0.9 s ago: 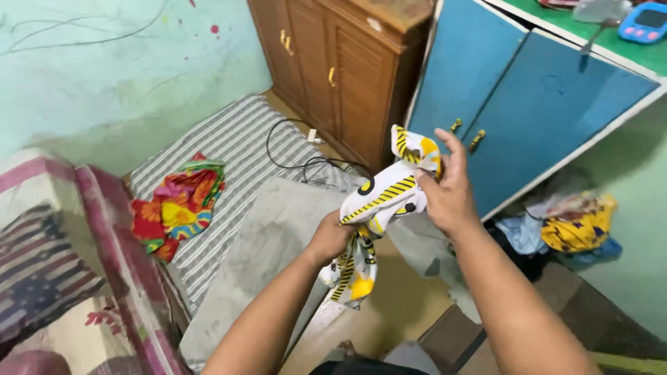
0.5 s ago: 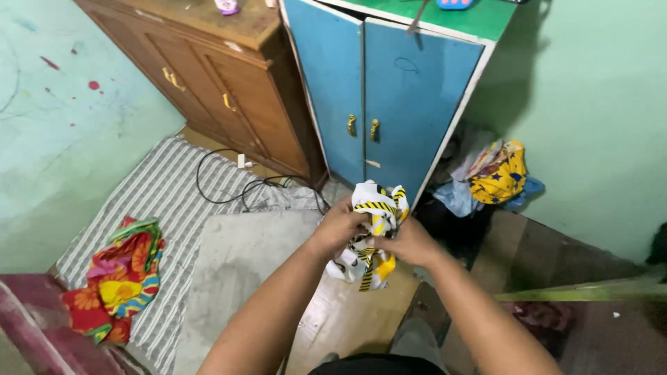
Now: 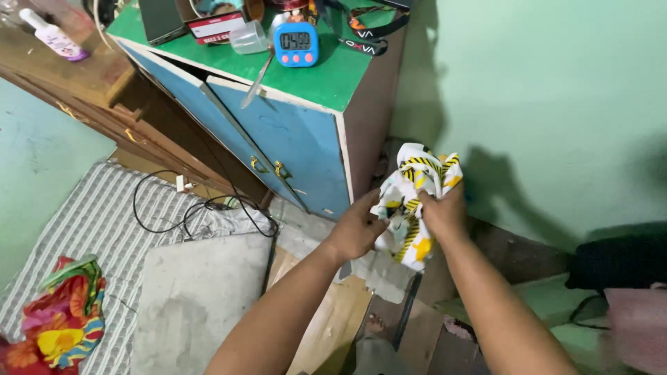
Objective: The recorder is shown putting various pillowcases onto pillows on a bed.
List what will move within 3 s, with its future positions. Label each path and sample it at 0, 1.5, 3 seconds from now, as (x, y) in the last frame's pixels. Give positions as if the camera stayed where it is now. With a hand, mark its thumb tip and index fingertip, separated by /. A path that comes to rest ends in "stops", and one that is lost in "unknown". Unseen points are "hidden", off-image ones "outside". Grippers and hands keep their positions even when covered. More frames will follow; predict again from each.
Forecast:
left hand: (387, 222)/(382, 191) outside outside
right hand: (421, 190)/(445, 174) outside/(110, 359) outside

